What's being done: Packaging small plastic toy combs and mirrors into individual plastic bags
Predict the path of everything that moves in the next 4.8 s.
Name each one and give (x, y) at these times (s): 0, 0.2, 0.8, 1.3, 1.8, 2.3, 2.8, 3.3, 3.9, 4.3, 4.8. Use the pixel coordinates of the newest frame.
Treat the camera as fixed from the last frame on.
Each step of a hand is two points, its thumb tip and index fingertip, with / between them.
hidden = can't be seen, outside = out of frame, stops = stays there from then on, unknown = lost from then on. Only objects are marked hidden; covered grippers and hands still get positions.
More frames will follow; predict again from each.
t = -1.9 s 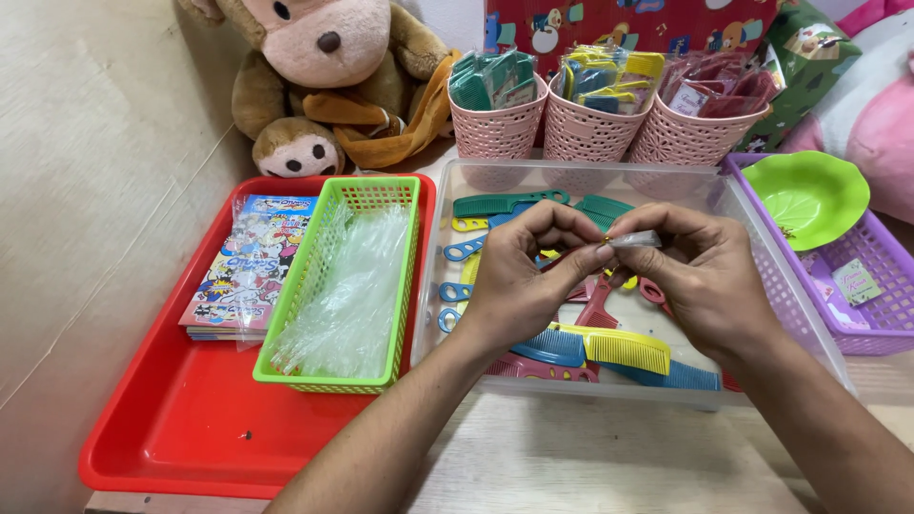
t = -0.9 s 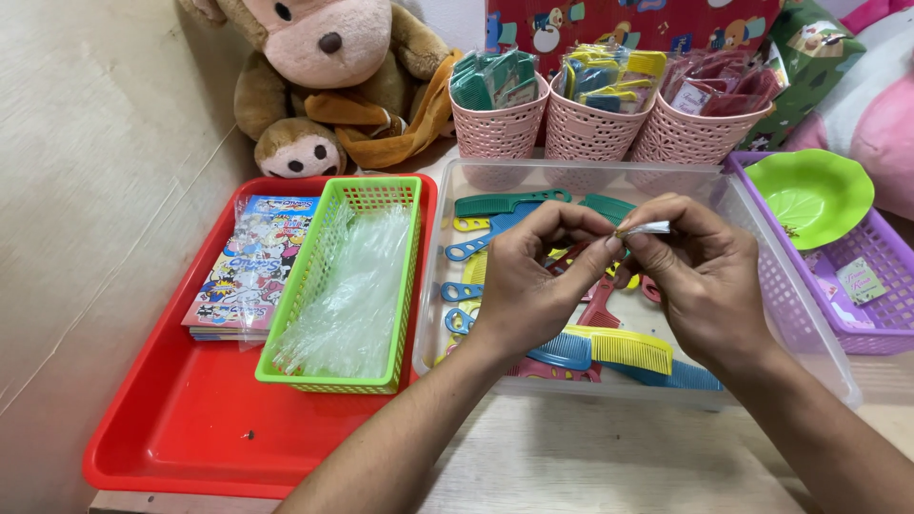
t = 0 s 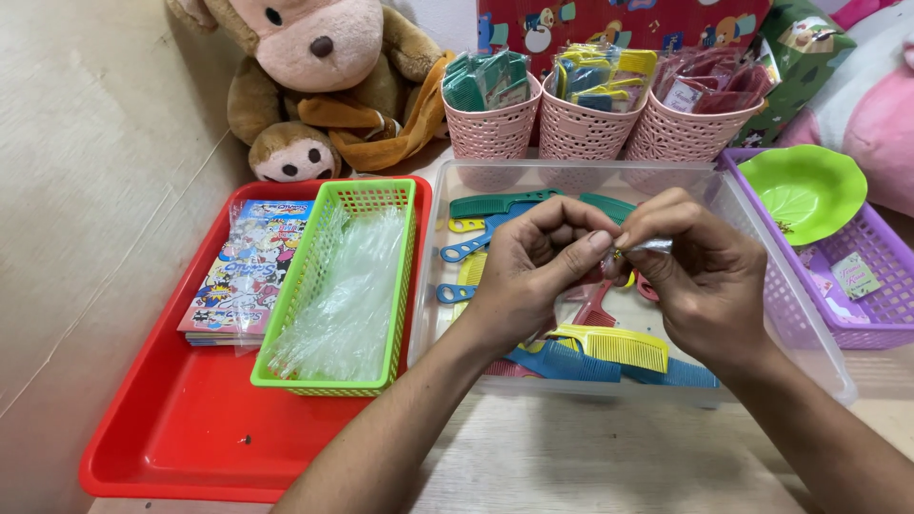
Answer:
red comb in clear plastic bag: (591, 276) (587, 263) (592, 269) (594, 273) (583, 274) (584, 273) (588, 272) (591, 272) (602, 267) (598, 265) (599, 258)
left hand: (605, 239)/(612, 233) (626, 271)/(620, 228) (612, 246)/(620, 235) (603, 243)/(609, 236) (591, 236)/(595, 237) (591, 233)/(591, 231) (595, 237)/(599, 237) (599, 239)/(601, 234) (609, 250)/(604, 238) (602, 247)/(602, 242) (596, 239)/(595, 244)
right hand: (628, 245)/(626, 247) (632, 240)/(634, 241) (637, 229)/(634, 233) (628, 223)/(625, 230) (616, 233)/(612, 225) (610, 242)/(604, 225) (613, 238)/(614, 229) (613, 241)/(615, 234) (621, 237)/(614, 235) (621, 243)/(614, 237) (617, 241)/(655, 213)

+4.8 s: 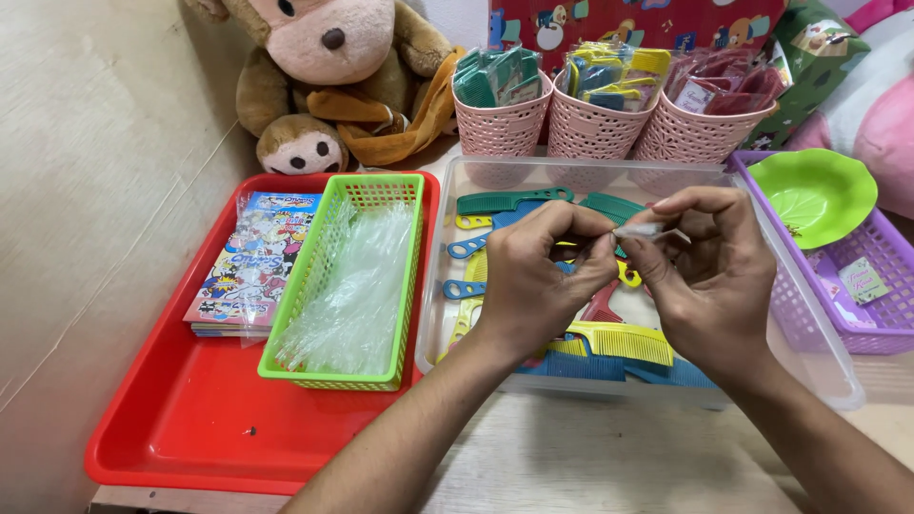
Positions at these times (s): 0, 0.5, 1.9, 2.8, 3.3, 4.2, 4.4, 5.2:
red comb in clear plastic bag: (608, 257) (612, 262) (623, 263) (588, 316) (592, 310) (583, 317) (587, 316) (562, 311)
left hand: (606, 238)/(605, 242) (609, 239)/(606, 248) (625, 253)/(607, 281) (640, 256)/(636, 237) (625, 244)/(638, 228) (630, 255)/(618, 256) (628, 252)/(611, 255) (602, 231)/(594, 237)
right hand: (626, 240)/(666, 212) (627, 248)/(670, 217) (636, 234)/(647, 214) (651, 236)/(686, 207) (643, 248)/(676, 198) (634, 259)/(680, 218) (635, 260)/(683, 225) (638, 245)/(642, 213)

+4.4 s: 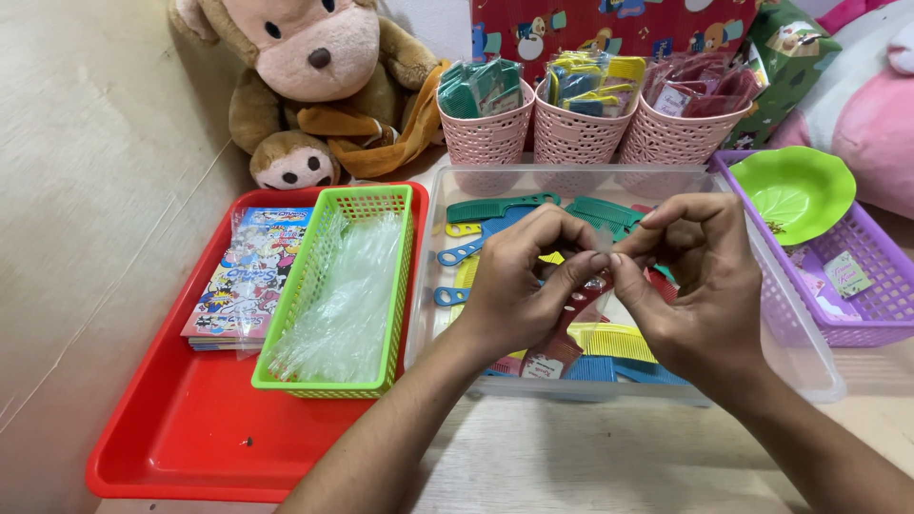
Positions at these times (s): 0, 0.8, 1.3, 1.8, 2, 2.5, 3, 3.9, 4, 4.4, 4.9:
red comb in clear plastic bag: (567, 317) (543, 312) (555, 314) (557, 313) (563, 310) (586, 297) (611, 260) (608, 219) (590, 204) (619, 247) hidden
left hand: (603, 254)/(587, 257) (578, 234)/(570, 239) (598, 251)/(593, 253) (593, 249)/(596, 254) (594, 248)/(606, 249) (606, 264)/(612, 242) (604, 278)/(609, 233) (581, 250)/(564, 250) (572, 240)/(550, 247) (590, 251)/(564, 277) (583, 292)/(588, 294)
right hand: (612, 261)/(656, 225) (614, 246)/(618, 214) (612, 266)/(614, 249) (610, 263)/(614, 250) (610, 257)/(620, 250) (610, 254)/(613, 245) (675, 206)/(677, 202) (601, 257)/(620, 239) (614, 239)/(636, 208) (605, 266)/(632, 253) unknown

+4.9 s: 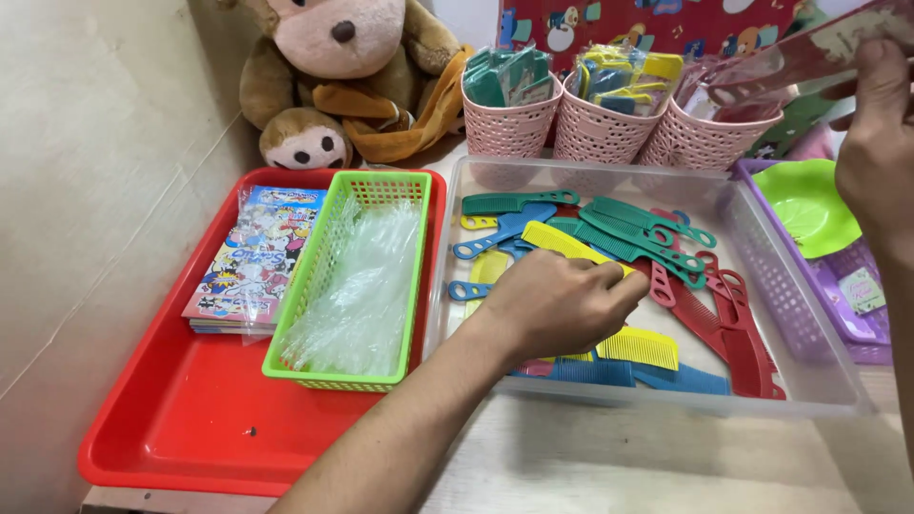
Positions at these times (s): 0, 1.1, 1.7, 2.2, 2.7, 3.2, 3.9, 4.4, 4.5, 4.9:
red comb in clear plastic bag: hidden (734, 72) (717, 94) (730, 93) stops
empty clear plastic bag: hidden hidden hidden hidden hidden hidden (540, 179) (641, 240) (640, 236) (607, 206)
left hand: (610, 289)/(616, 291) (608, 287)/(615, 286) (613, 290)/(615, 287) (589, 255)/(572, 240) (390, 262)/(368, 219) (354, 258)/(366, 235) (553, 207)/(555, 201) (629, 245)/(632, 245) (624, 230)/(626, 232) (539, 170)/(540, 173)

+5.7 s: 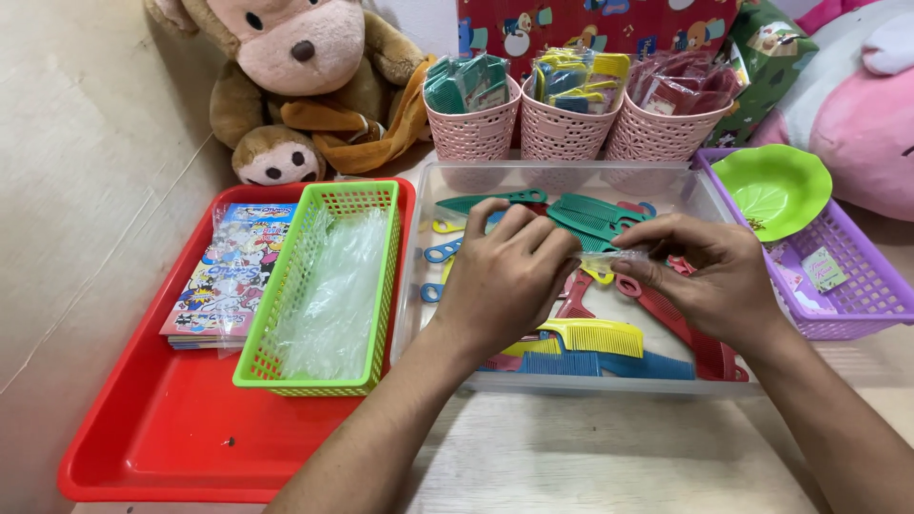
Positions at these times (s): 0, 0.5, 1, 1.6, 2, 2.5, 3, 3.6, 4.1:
empty clear plastic bag: (550, 243) (562, 261) (531, 234) (530, 257) (525, 255) (533, 259) stops
left hand: (578, 252)/(569, 249) (560, 254)/(553, 257) (588, 248)/(603, 233) (597, 260)/(603, 262) (595, 261)/(596, 244) (582, 247)/(575, 252) (584, 252)/(573, 244) stops
right hand: (619, 263)/(619, 243) (617, 264)/(623, 257) (622, 273)/(638, 275) (643, 298)/(645, 292) (622, 294)/(634, 279) (618, 265)/(625, 252) (620, 261)/(630, 247) stops

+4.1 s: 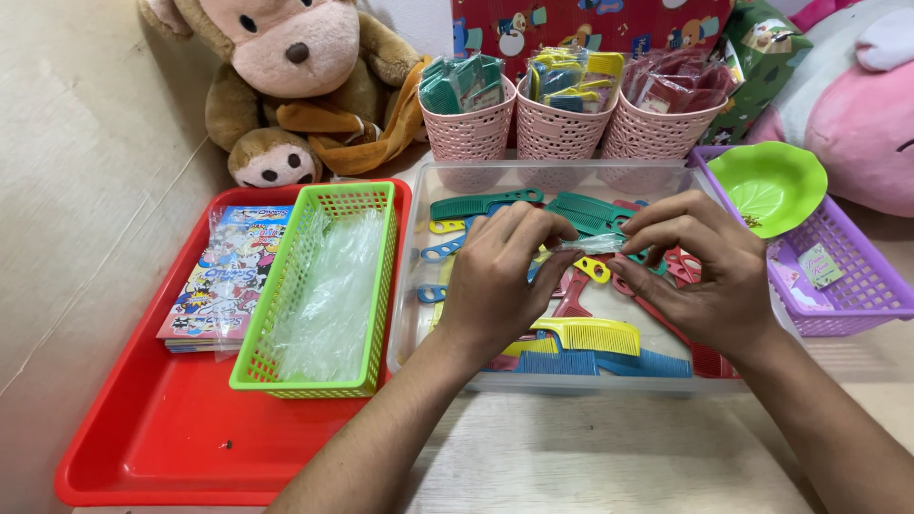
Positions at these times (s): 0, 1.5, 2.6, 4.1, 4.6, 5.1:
empty clear plastic bag: (534, 261) (527, 269) (549, 236) (505, 239) (511, 224) (509, 232)
left hand: (578, 244)/(567, 241) (588, 255)/(571, 248) (584, 243)/(574, 199) (593, 263)/(600, 228) (556, 224)/(566, 202) (567, 235)/(581, 218)
right hand: (610, 260)/(627, 249) (613, 262)/(615, 261) (638, 248)/(642, 223) (616, 315)/(589, 256) (613, 285)/(589, 233) (608, 274)/(604, 249)

